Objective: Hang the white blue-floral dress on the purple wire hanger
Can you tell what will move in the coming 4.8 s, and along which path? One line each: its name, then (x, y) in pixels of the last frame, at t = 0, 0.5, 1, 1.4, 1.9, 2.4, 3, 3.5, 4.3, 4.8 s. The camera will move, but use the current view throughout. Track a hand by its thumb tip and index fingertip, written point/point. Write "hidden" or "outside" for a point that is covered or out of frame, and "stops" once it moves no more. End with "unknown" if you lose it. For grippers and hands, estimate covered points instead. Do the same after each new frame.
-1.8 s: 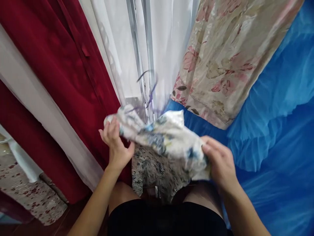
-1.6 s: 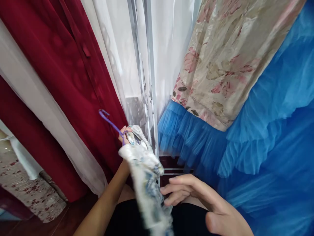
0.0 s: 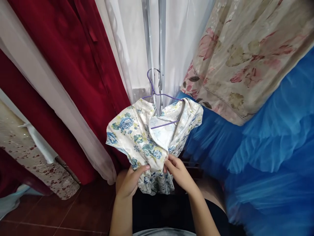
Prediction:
white blue-floral dress: (152, 147) (162, 140) (158, 139) (160, 141) (153, 137) (171, 149) (171, 174) (189, 182) (169, 143) (162, 139)
left hand: (149, 163)/(146, 154) (162, 163)/(160, 157) (169, 168)/(169, 171) (152, 125)/(153, 117) (109, 103)/(113, 105) (147, 149)/(148, 148) (173, 152)/(173, 151) (165, 198)/(157, 194) (153, 159)/(151, 163) (121, 136)/(123, 133)
right hand: (163, 159)/(164, 167) (166, 162)/(168, 170) (162, 113)/(163, 120) (159, 115)/(160, 121) (152, 134)/(156, 140) (184, 147)/(184, 150) (172, 173)/(169, 170) (212, 165)/(216, 167) (173, 107)/(171, 112) (180, 108)/(174, 105)

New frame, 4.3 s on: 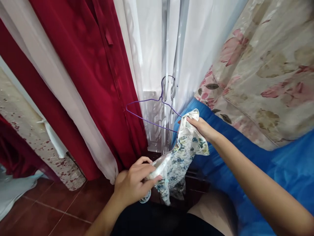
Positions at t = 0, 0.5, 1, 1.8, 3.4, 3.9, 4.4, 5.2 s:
white blue-floral dress: (178, 161) (169, 153) (163, 145) (162, 146) hidden hidden hidden (168, 155)
purple wire hanger: (158, 111) (158, 111) (158, 111) (158, 111) hidden hidden (177, 101) (177, 101)
left hand: (158, 177)/(155, 181) (127, 143)/(129, 140) (127, 115)/(131, 114) (137, 100)/(139, 95) unknown
right hand: (185, 119)/(182, 123) (194, 122)/(186, 117) (191, 121)/(186, 119) (211, 119)/(208, 130) (226, 179)/(207, 172) (229, 195)/(214, 193) (189, 178)/(185, 189) (177, 164)/(181, 176)

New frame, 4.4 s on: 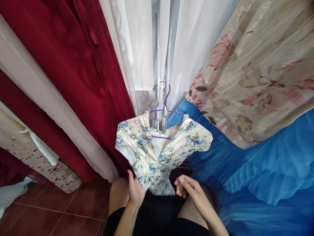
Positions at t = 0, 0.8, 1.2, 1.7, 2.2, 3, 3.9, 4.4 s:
white blue-floral dress: hidden (161, 156) (160, 156) (165, 152) (167, 146) (162, 152) (160, 143) (179, 152)
right hand: (180, 177)/(176, 186) (169, 164)/(173, 174) (165, 164)/(167, 168) (166, 170)/(169, 176) (171, 145)/(173, 153) (169, 134)/(172, 141) (161, 146)/(166, 153) (187, 158)/(188, 165)

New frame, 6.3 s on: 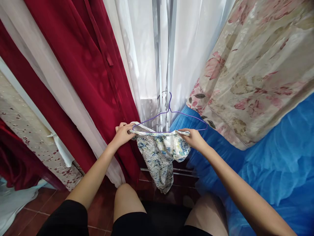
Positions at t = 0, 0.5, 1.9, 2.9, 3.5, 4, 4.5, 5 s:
white blue-floral dress: (159, 154) (159, 153) (173, 158) (174, 178) hidden hidden (152, 156) (157, 157)
purple wire hanger: (168, 119) (168, 119) (168, 119) (160, 149) hidden hidden (159, 124) (159, 124)
left hand: (137, 133)/(137, 132) (129, 132)/(129, 131) (149, 115)/(148, 120) (154, 138)/(152, 130) unknown
right hand: (180, 134)/(177, 132) (175, 138)/(179, 140) unknown

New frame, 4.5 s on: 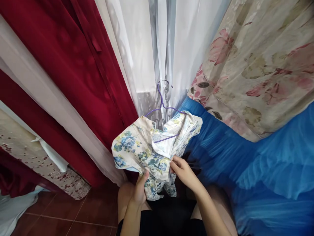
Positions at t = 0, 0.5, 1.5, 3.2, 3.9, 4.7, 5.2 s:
white blue-floral dress: (155, 154) (160, 155) (166, 162) (163, 167) (173, 159) (204, 214) (186, 164)
left hand: (147, 169)/(149, 161) (149, 164)/(147, 160) (180, 188)/(180, 189) (167, 133)/(166, 136) unknown
right hand: (168, 161)/(171, 168) (179, 170)/(182, 178) (179, 188)/(182, 192) (169, 141)/(172, 144) (170, 170)/(170, 174) (206, 201)/(204, 202) (195, 119)/(194, 118)

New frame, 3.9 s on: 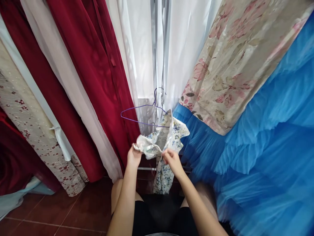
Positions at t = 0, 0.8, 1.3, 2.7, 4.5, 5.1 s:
white blue-floral dress: (164, 146) (184, 179) (174, 149) (160, 143) (158, 146) (161, 150)
purple wire hanger: (152, 115) (152, 115) (152, 115) (152, 115) (160, 106) (162, 114)
right hand: (162, 154)/(162, 157) (184, 166)/(184, 169) (182, 116)/(182, 116) (181, 116)/(180, 116) (183, 131)/(186, 122) (165, 153)/(167, 164)

